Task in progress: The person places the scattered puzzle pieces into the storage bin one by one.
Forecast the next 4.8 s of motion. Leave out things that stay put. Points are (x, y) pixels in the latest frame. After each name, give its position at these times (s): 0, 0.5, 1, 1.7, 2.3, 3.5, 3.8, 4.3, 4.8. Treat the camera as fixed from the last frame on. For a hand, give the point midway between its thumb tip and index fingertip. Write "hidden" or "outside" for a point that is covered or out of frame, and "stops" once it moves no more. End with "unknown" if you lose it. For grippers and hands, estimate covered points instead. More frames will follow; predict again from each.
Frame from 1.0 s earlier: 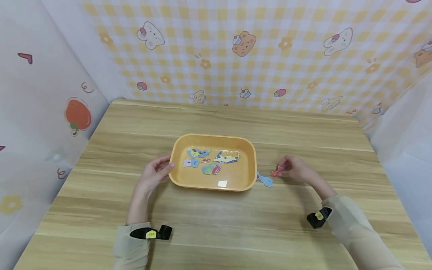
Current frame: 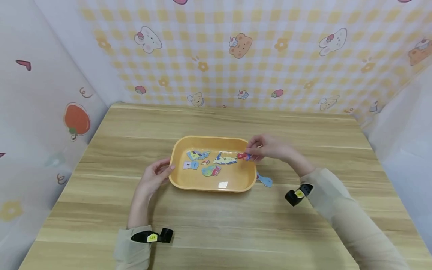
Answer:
red puzzle piece: (244, 157) (230, 168) (229, 173) stops
light blue puzzle piece: (265, 180) (265, 180) (265, 180) (265, 180) (265, 180) (265, 180) (268, 169) (258, 156) (243, 165)
right hand: (245, 153) (228, 165) (228, 168) (248, 143) (261, 167) (261, 179) (262, 166) (253, 151) (238, 157)

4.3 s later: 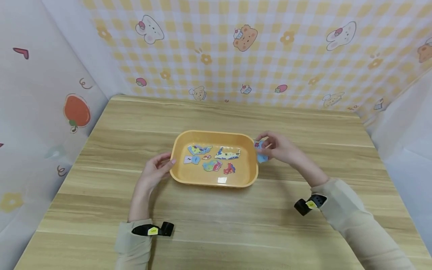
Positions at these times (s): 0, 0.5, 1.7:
light blue puzzle piece: (261, 152) (245, 160) hidden
right hand: (255, 147) (239, 152) unknown

